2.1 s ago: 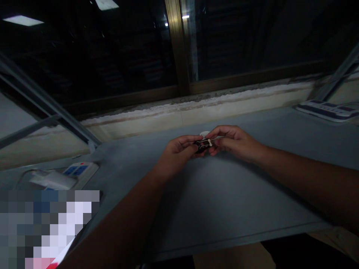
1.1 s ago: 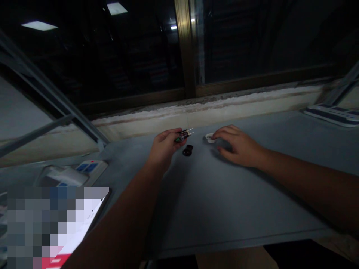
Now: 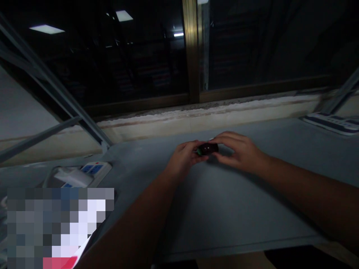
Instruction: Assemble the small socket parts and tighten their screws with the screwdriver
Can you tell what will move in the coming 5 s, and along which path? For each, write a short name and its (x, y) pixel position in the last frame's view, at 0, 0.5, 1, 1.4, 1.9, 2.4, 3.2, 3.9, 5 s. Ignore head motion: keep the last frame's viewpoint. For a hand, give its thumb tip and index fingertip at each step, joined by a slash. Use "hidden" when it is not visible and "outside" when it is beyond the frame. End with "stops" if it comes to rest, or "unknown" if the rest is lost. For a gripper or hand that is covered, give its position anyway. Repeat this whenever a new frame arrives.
black socket base with green circuit board and prongs: (201, 152) (206, 154) (204, 150) (204, 150) (203, 149) (188, 143) (203, 147) (203, 148) (200, 151)
small black plastic cover: (209, 149) (210, 152) (209, 148) (210, 148) (210, 147) (193, 142) (208, 148) hidden (205, 151)
left hand: (202, 142)/(206, 144) (208, 146)/(211, 146) (214, 154)/(211, 145) (215, 158)/(214, 145) (216, 156)/(215, 144) (197, 144)/(193, 138) (211, 157)/(205, 143) (210, 156)/(208, 142) (207, 157)/(205, 148)
right hand: (217, 153)/(208, 144) (214, 156)/(207, 150) (214, 155)/(211, 146) (218, 153)/(216, 146) (218, 154)/(218, 150) (218, 149)/(213, 140) (215, 146)/(219, 149) (213, 146)/(216, 148) (225, 154)/(223, 154)

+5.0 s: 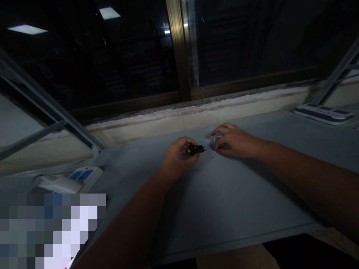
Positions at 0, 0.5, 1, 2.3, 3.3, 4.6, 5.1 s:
left hand: (200, 156)/(197, 146) (208, 161)/(202, 146) (209, 163)/(203, 146) (206, 159)/(198, 145) (206, 161)/(204, 146) (209, 157)/(207, 148) (209, 158)/(204, 147)
right hand: (219, 151)/(216, 152) (207, 151)/(203, 150) (208, 156)/(200, 154) (209, 145)/(204, 139) (208, 154)/(204, 146) (203, 163)/(202, 143) (204, 163)/(199, 142)

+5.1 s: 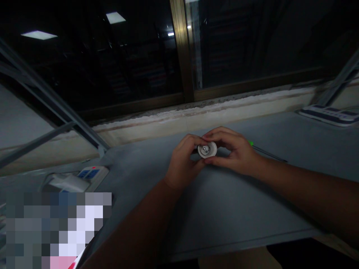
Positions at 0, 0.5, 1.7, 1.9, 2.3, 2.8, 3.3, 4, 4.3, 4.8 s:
black socket base with green circuit board and prongs: hidden hidden (195, 134) (197, 139) (199, 149) (200, 150) (193, 151) (191, 153) stops
white round socket cup: (207, 149) (204, 154) (197, 144) (195, 143) (193, 144) (194, 144) (202, 150) (199, 151) stops
green and black screwdriver: (251, 143) (251, 143) (251, 143) (251, 143) (246, 140) (241, 136) (237, 134) (242, 108) (239, 116) (237, 122)
left hand: (213, 159)/(208, 148) (204, 153)/(212, 149) (196, 147)/(202, 141) (201, 150)/(193, 140) (202, 149)/(193, 143) (202, 145)/(197, 143) (209, 161)/(206, 146) (207, 161)/(206, 145) (207, 161)/(206, 148) (206, 160)/(206, 149)
right hand: (208, 164)/(203, 143) (210, 141)/(200, 153) (212, 162)/(202, 157) (217, 156)/(210, 149) (224, 136)/(231, 127) (221, 150)/(226, 142) (232, 138)/(231, 131) (239, 111)/(251, 89) (233, 126)/(247, 99) (228, 138)/(241, 110)

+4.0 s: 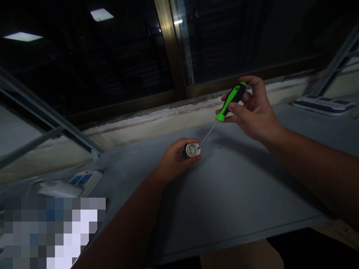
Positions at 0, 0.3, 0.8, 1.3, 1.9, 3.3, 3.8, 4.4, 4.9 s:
black socket base with green circuit board and prongs: (184, 152) (184, 153) (184, 152) (179, 150) (173, 146) hidden hidden hidden hidden
white round socket cup: (192, 149) (192, 150) (192, 150) (188, 147) (179, 143) (176, 146) stops
green and black screwdriver: (229, 104) (223, 112) (220, 120) (210, 145) (212, 144) (206, 141) stops
left hand: (201, 159)/(199, 143) (201, 159)/(200, 146) (200, 158)/(199, 147) (195, 154)/(193, 141) (187, 148)/(182, 136) (180, 148)/(183, 143) (181, 149)/(183, 143) (182, 150)/(180, 139) (180, 149)/(179, 138)
right hand: (229, 107)/(240, 83) (222, 123)/(236, 93) (218, 135)/(229, 106) (216, 154)/(211, 154) (204, 153)/(207, 144) (210, 140)/(210, 134) (208, 140)/(212, 142) (209, 134)/(213, 140) (208, 137)/(212, 141)

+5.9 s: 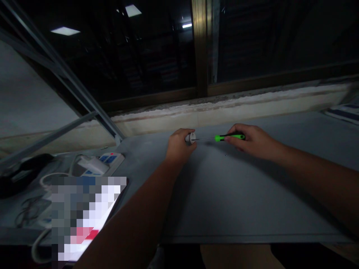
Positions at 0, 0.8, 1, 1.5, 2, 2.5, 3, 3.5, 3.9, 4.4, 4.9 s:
green and black screwdriver: (226, 137) (227, 146) (228, 145) (226, 149) (227, 153) (227, 154) (226, 154) (226, 151) (232, 142) (232, 137) (232, 138)
left hand: (194, 142)/(196, 131) (197, 144)/(200, 133) (196, 145)/(199, 133) (197, 144)/(201, 133) (196, 145)/(201, 133) (195, 144)/(200, 134) (195, 144)/(201, 134) (198, 145)/(202, 134) (191, 131)/(191, 131) (188, 129)/(195, 135) (189, 133)/(196, 134)
right hand: (224, 139)/(229, 140) (220, 149)/(222, 146) (224, 150)/(227, 148) (220, 157)/(226, 148) (218, 149)/(220, 150) (217, 148)/(222, 159) (215, 151)/(224, 158) (219, 159)/(224, 152) (229, 146)/(230, 138) (231, 143)/(226, 137) (230, 143)/(224, 140)

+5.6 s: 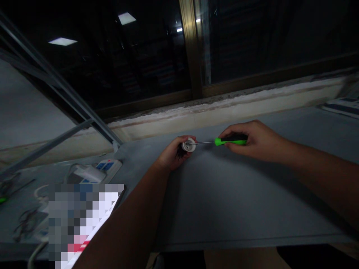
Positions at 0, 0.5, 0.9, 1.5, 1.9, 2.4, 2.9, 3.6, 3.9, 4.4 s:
black socket base with green circuit board and prongs: (181, 151) (183, 153) hidden hidden hidden (187, 153) (188, 157) (193, 162) (191, 161) (190, 161)
white round socket cup: (188, 145) (192, 149) (192, 151) (192, 151) (192, 148) (191, 143) (193, 150) (199, 156) (197, 155) (196, 154)
green and black screwdriver: (227, 140) (228, 143) (225, 146) (225, 147) (229, 142) (235, 137) (228, 154) (234, 133) (231, 140) (235, 143)
left hand: (188, 138)/(194, 139) (194, 142)/(198, 143) (196, 144)/(197, 145) (197, 144)/(197, 144) (196, 140)/(195, 141) (191, 138)/(189, 137) (192, 146)/(195, 146) (207, 149)/(207, 147) (204, 145)/(204, 146) (203, 144)/(202, 146)
right hand: (226, 147)/(219, 143) (227, 150)/(217, 147) (222, 150)/(218, 148) (216, 152)/(221, 150) (224, 149)/(221, 142) (230, 147)/(233, 147) (230, 157)/(228, 158) (223, 142)/(223, 141) (226, 146)/(229, 149) (234, 148)/(237, 150)

